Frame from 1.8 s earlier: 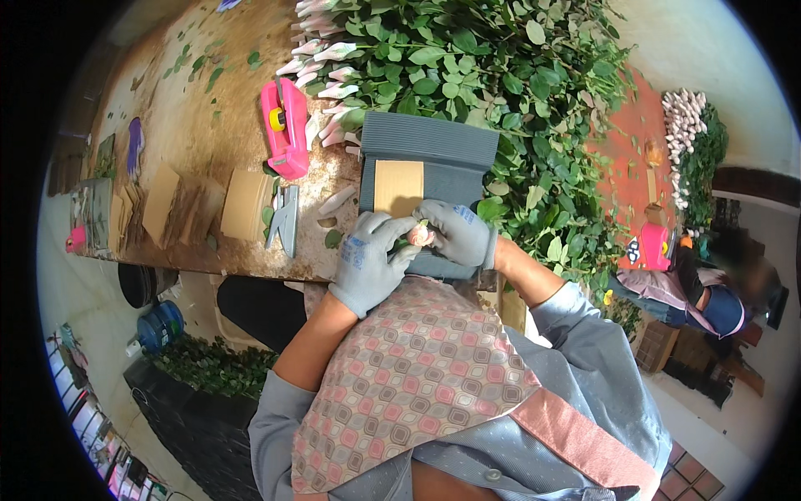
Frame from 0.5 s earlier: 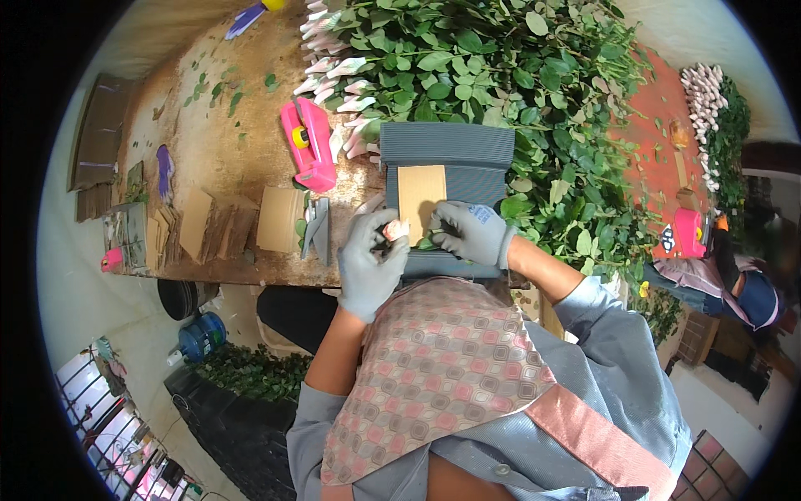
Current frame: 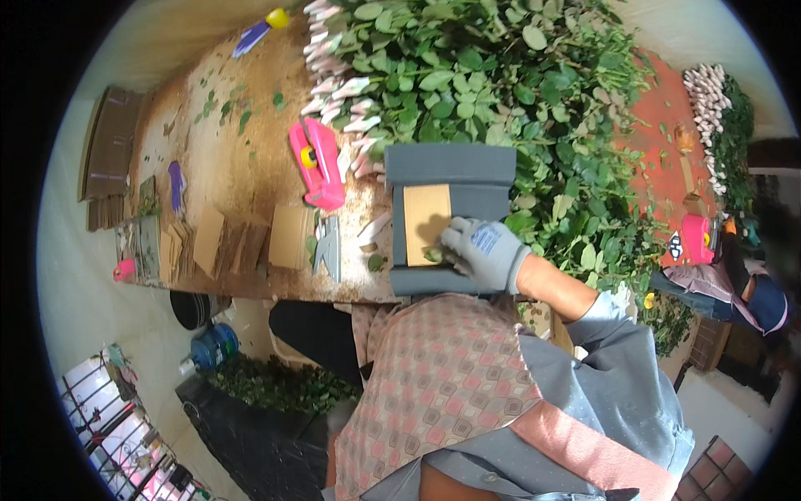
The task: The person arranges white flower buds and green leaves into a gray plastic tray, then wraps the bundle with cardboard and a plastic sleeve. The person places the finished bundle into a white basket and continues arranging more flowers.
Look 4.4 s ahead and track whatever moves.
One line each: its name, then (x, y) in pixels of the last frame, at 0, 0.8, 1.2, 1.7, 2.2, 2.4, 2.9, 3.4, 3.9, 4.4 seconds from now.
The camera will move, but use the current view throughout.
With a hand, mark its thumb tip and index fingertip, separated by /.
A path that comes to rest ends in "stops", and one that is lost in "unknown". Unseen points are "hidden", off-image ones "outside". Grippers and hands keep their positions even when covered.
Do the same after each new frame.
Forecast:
leafy rose stem: hidden (425, 56) (462, 19) (515, 52) (482, 180) (553, 123) (521, 249) (512, 249) (520, 257) (516, 258)
white bud sleeve: hidden hidden (277, 24) (388, 74) (276, 302) (415, 118) (416, 242) (421, 246) (416, 255) hidden
left hand: (351, 404)/(344, 400) (347, 366)/(343, 362) (344, 370)/(341, 367) (360, 311)/(356, 304) (371, 288)/(374, 269) (374, 288)/(376, 270) (364, 274)/(367, 257) (405, 255)/(409, 237) (387, 265)/(387, 260) (291, 357)/(280, 341)
right hand: (454, 259)/(448, 245) (430, 76)/(428, 70) (457, 25)/(444, 3) (507, 57)/(510, 48) (424, 207)/(418, 190) (523, 130)/(523, 130) (524, 262)/(527, 248) (497, 256)/(493, 233) (443, 248)/(440, 240) (438, 260)/(438, 253)

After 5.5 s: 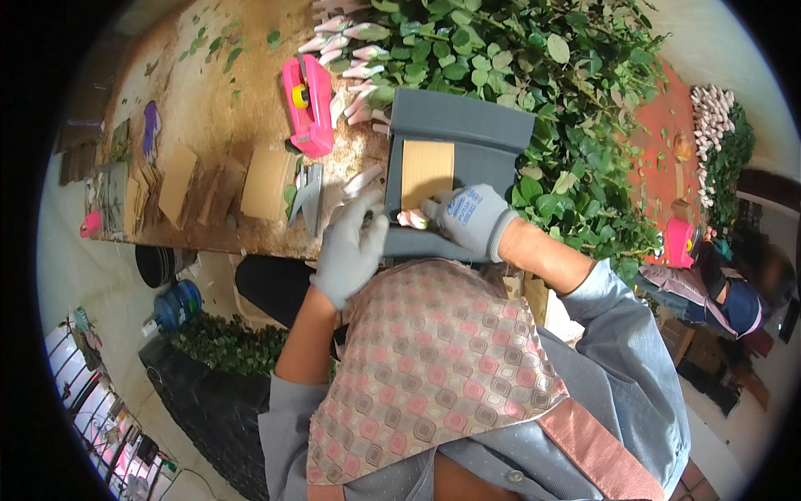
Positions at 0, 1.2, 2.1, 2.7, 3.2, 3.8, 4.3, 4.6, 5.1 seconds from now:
leafy rose stem: hidden (527, 27) (544, 194) (541, 211) (541, 211) (540, 214) (529, 218) stops
leafy rose stem: hidden hidden hidden hidden hidden hidden hidden (501, 41) (540, 54)
white bud sleeve: hidden hidden (427, 151) (411, 193) (414, 196) hidden hidden hidden hidden
left hand: (383, 223)/(382, 195) (412, 235)/(421, 221) (414, 238)/(425, 224) (416, 235)/(426, 217) (382, 195)/(387, 190) (413, 246)/(425, 225) (406, 237)/(424, 213) stops
right hand: (439, 223)/(433, 213) (531, 32)/(531, 27) (576, 206)/(573, 185) (440, 199)/(432, 181) (448, 195)/(437, 181) (438, 203)/(432, 193) (464, 103)/(460, 87) (478, 53)/(478, 46) (548, 70)/(546, 59)

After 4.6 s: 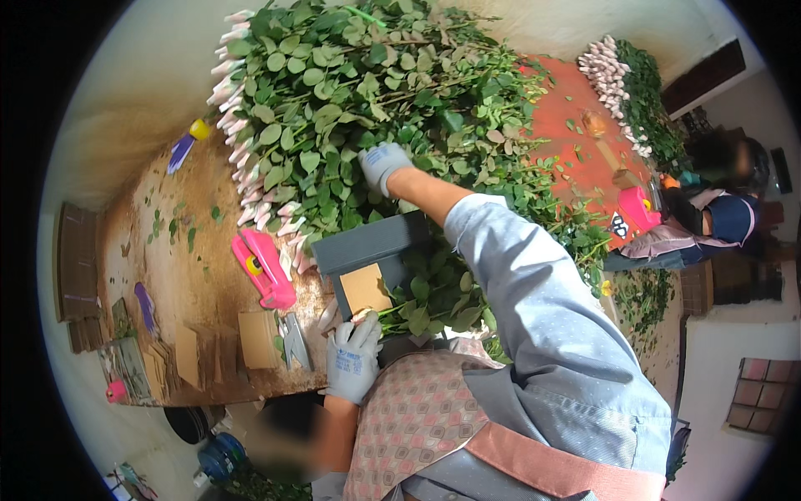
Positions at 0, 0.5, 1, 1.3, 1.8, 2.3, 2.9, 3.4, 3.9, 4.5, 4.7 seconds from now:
leafy rose stem: (382, 148) (398, 156) (460, 261) (447, 273) (451, 275) (454, 273) (460, 276) (453, 280) stops
white bud sleeve: hidden (242, 201) (357, 298) (350, 301) (366, 299) (361, 302) hidden hidden hidden hidden hidden
left hand: (375, 348)/(379, 327) (377, 349)/(380, 327) (378, 347)/(381, 326) (377, 346)/(381, 325) (367, 328)/(364, 307) (338, 314)/(341, 311) (373, 348)/(375, 315) (368, 350)/(371, 318) (371, 346)/(374, 316) stops
right hand: (369, 170)/(367, 162) (409, 170)/(405, 159) (484, 258)/(477, 250) (388, 290)/(376, 274) (389, 295)/(376, 285) (389, 290)/(378, 284) (384, 300)/(373, 291) (412, 206)/(410, 201) (409, 200)/(411, 192) (429, 200)/(426, 195) (424, 199)/(426, 195)

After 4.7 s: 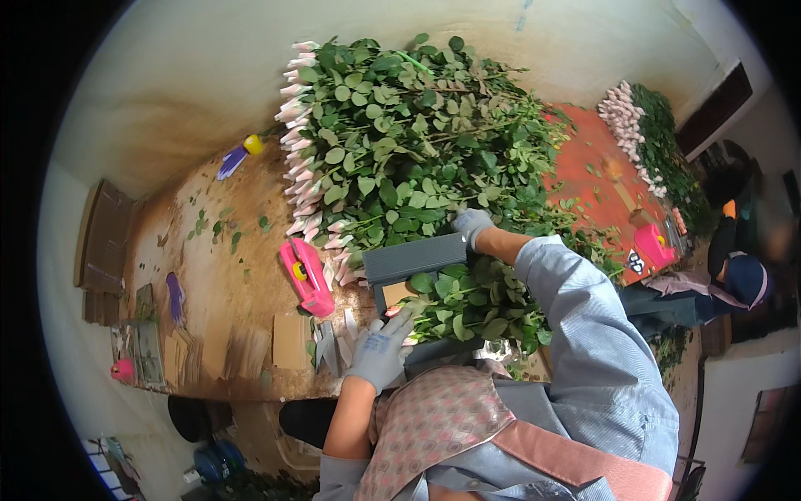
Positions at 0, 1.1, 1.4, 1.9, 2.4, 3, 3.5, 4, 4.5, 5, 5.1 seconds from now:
leafy rose stem: (457, 222) (492, 231) (498, 281) (478, 273) (483, 273) (483, 275) (486, 270) (486, 281) stops
white bud sleeve: hidden (367, 269) (403, 299) (391, 299) (399, 299) (339, 302) hidden hidden hidden hidden hidden
left hand: (406, 350)/(411, 323) (410, 352)/(414, 325) (412, 352)/(415, 324) (411, 352)/(415, 326) (380, 313)/(383, 300) (338, 321)/(333, 312) (417, 342)/(412, 313) stops
right hand: (461, 232)/(463, 228) (535, 223)/(527, 216) (540, 276)/(537, 271) (418, 298)/(411, 285) (422, 297)/(415, 288) (419, 300)/(411, 289) (412, 290)/(405, 277) (441, 214)/(439, 211) (455, 207)/(451, 200) (425, 125)/(419, 113) (427, 135)/(424, 126)

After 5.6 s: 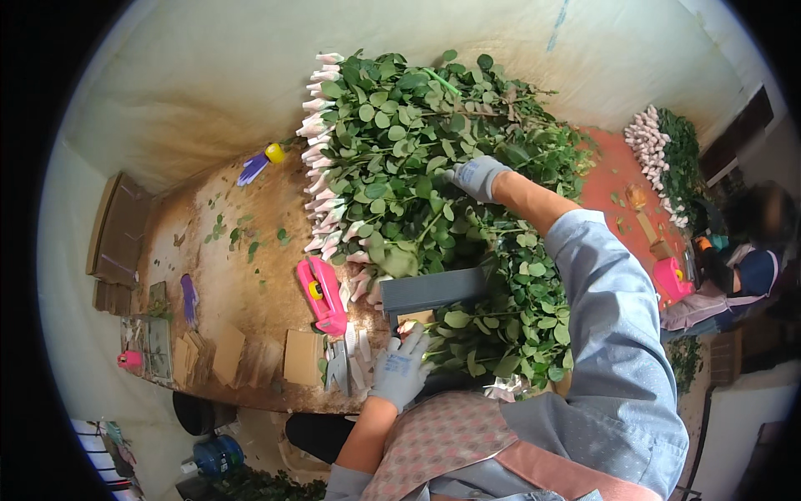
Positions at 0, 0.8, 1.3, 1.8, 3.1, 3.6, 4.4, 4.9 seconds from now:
leafy rose stem: (448, 194) (515, 293) (509, 301) (503, 312) (499, 303) stops
white bud sleeve: hidden (406, 321) (414, 314) (404, 315) (348, 338) (348, 338) (348, 338) hidden
left hand: (428, 367)/(425, 339) (429, 366)/(424, 340) (429, 365)/(425, 340) (428, 366)/(425, 342) (415, 361)/(417, 339) (414, 359)/(421, 342) (430, 390)/(434, 375) (432, 389)/(436, 373)
right hand: (467, 181)/(456, 173) (555, 287)/(548, 278) (463, 309)/(459, 299) (427, 321)/(423, 310) (431, 321)/(414, 303) (424, 325)/(420, 311) (451, 348)/(447, 340) (452, 359)/(454, 347)

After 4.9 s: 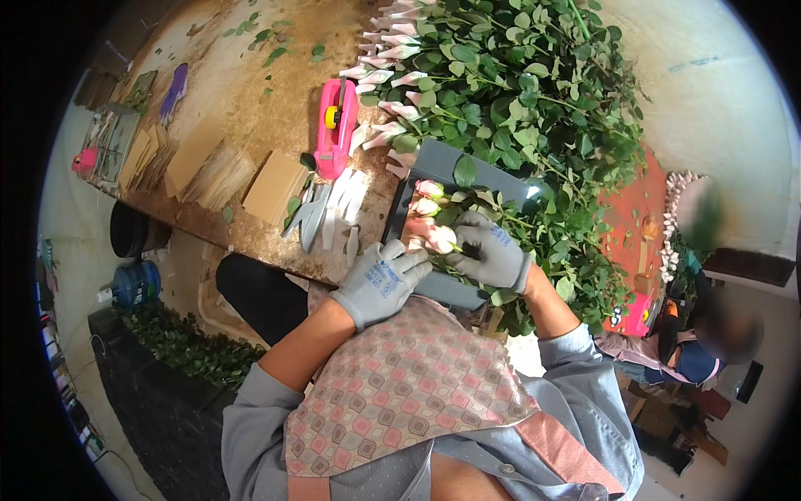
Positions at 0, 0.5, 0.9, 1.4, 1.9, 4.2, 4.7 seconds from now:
leafy rose stem: (519, 259) (544, 264) (639, 275) (678, 297) (699, 293) (274, 31) (274, 31)
left hand: (414, 283)/(426, 267) (434, 250)/(446, 226) (420, 250)/(437, 228) (419, 250)/(431, 232) (413, 251)/(423, 232) (431, 243)/(447, 221) (426, 253)/(440, 233)
right hand: (454, 261)/(462, 249) (489, 255)/(487, 243) (725, 277)/(721, 261) unknown

